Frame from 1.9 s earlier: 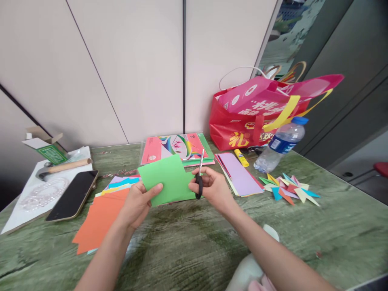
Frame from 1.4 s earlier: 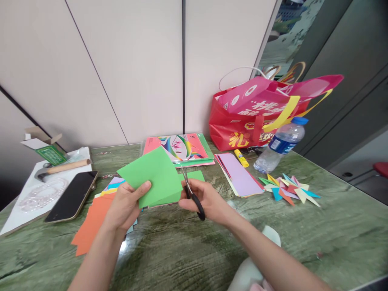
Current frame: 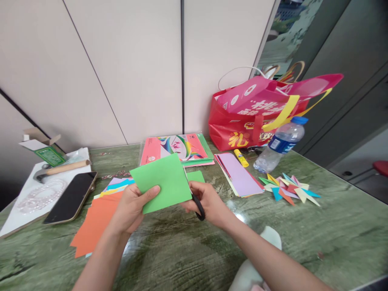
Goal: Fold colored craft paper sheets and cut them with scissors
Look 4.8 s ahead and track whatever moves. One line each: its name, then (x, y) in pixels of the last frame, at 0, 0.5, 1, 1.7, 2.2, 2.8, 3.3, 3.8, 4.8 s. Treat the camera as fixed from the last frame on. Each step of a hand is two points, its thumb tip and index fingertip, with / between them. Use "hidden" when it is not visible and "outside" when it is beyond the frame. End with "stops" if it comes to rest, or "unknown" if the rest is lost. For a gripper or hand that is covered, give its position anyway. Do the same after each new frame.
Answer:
black-handled scissors: hidden hidden hidden hidden (200, 201) (200, 185) (214, 179) (224, 179) (224, 179)
green paper sheet: (162, 183) (162, 184) (164, 184) (165, 184) (165, 184) (165, 184) (149, 184) (108, 217) (108, 217)
green paper sheet: (195, 176) (195, 176) (195, 176) (195, 176) (195, 176) (195, 176) (195, 176) (195, 176) (197, 159)
left hand: (161, 188)/(163, 176) (161, 189)/(164, 176) (162, 190)/(165, 178) (162, 190)/(166, 178) (163, 190)/(167, 178) (162, 189)/(167, 178) (149, 182)/(148, 179) (110, 193)/(96, 189) (160, 180)/(172, 177)
right hand: (178, 208)/(184, 200) (178, 209)/(183, 196) (178, 211)/(182, 196) (180, 208)/(186, 200) (182, 204)/(188, 199) (192, 192)/(192, 184) (222, 181)/(218, 180) (185, 198)/(181, 182) (193, 187)/(189, 190)

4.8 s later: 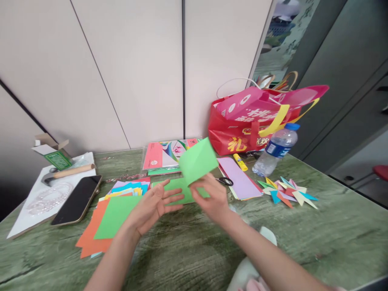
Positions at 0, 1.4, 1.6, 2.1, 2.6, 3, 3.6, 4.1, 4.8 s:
green paper sheet: (198, 162) (178, 199) stops
left hand: (163, 182)/(174, 180) (171, 190)/(167, 180) (171, 190)/(167, 180) (171, 189)/(167, 182) (171, 188)/(167, 182) (172, 189)/(168, 183) (172, 190)/(169, 185) (172, 190)/(168, 181) (169, 190)/(168, 184)
right hand: (194, 188)/(190, 191) (189, 187)/(189, 183) (189, 187)/(189, 181) (190, 186)/(188, 181) (190, 187)/(187, 182) (190, 184)/(189, 183) stops

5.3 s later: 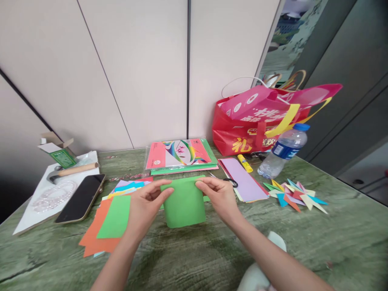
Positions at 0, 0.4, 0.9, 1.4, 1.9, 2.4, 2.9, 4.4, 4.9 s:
green paper sheet: (184, 202) (183, 201) (184, 204) (184, 206) (184, 204) (183, 199) (183, 196) (174, 186) (182, 189)
left hand: (172, 190)/(171, 184) (171, 188)/(168, 184) (170, 190)/(166, 189) (173, 190)/(175, 191) (173, 189)/(172, 199) (177, 193)/(178, 200) (179, 192)/(181, 191) (171, 186)/(173, 181) (177, 190)/(178, 192)
right hand: (197, 185)/(195, 182) (197, 184)/(196, 182) (196, 185)/(195, 184) (197, 184)/(195, 183) (197, 182)/(196, 182) (199, 179)/(198, 178) (196, 177)/(193, 177) (187, 193)/(194, 195) (193, 183)/(196, 187)

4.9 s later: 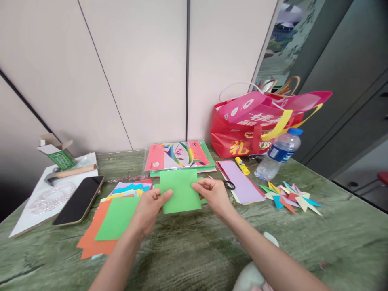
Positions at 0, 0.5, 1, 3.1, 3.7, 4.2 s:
green paper sheet: (180, 191) (182, 187) (183, 184) (122, 224) (113, 226) (113, 226)
green paper sheet: (203, 200) (203, 200) (203, 200) (175, 195) stops
left hand: (176, 193)/(176, 194) (175, 192)/(173, 197) (173, 191)/(176, 193) (135, 184)/(134, 187) (166, 183)/(172, 179) (175, 190)/(168, 180)
right hand: (192, 185)/(195, 189) (195, 181)/(196, 185) (195, 181)/(196, 185) (188, 193)/(184, 195) (178, 215)/(174, 214) (186, 195)/(197, 183)

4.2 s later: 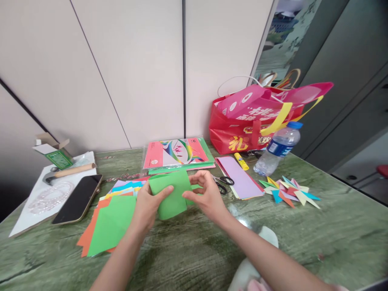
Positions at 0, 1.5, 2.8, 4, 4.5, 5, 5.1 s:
green paper sheet: (171, 193) (175, 202) (176, 203) (176, 193) (175, 191) stops
left hand: (173, 187)/(166, 177) (171, 189)/(168, 181) (171, 189)/(167, 182) (175, 197)/(177, 188) (174, 195)/(174, 187) stops
right hand: (184, 192)/(195, 179) (187, 188)/(189, 183) (187, 191)/(190, 185) stops

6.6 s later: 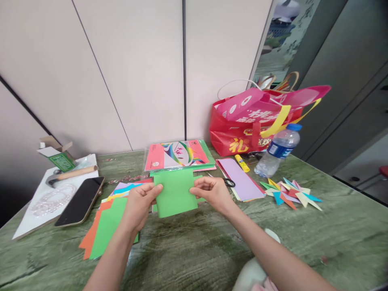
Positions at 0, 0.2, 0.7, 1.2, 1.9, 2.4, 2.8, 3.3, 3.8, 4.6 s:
green paper sheet: (176, 192) (175, 193) (174, 194) (173, 195) (175, 191) (178, 193) (178, 193) (175, 191) (180, 184) (191, 224)
left hand: (164, 187)/(164, 192) (163, 187)/(161, 195) (160, 185)/(162, 189) (158, 182)/(160, 184) (167, 186)/(171, 186) (170, 190)/(172, 192) (169, 190)/(171, 193) (167, 187)/(171, 188) (169, 184)/(175, 186) (187, 208)/(170, 215)
right hand: (190, 192)/(194, 187) (189, 192)/(194, 188) (189, 193)/(193, 189) (188, 195)/(192, 190) (190, 192)/(193, 187) (194, 182)/(194, 184) (195, 182)/(193, 184) (190, 191)/(194, 193) (191, 188)/(198, 192) (186, 202)/(182, 199)

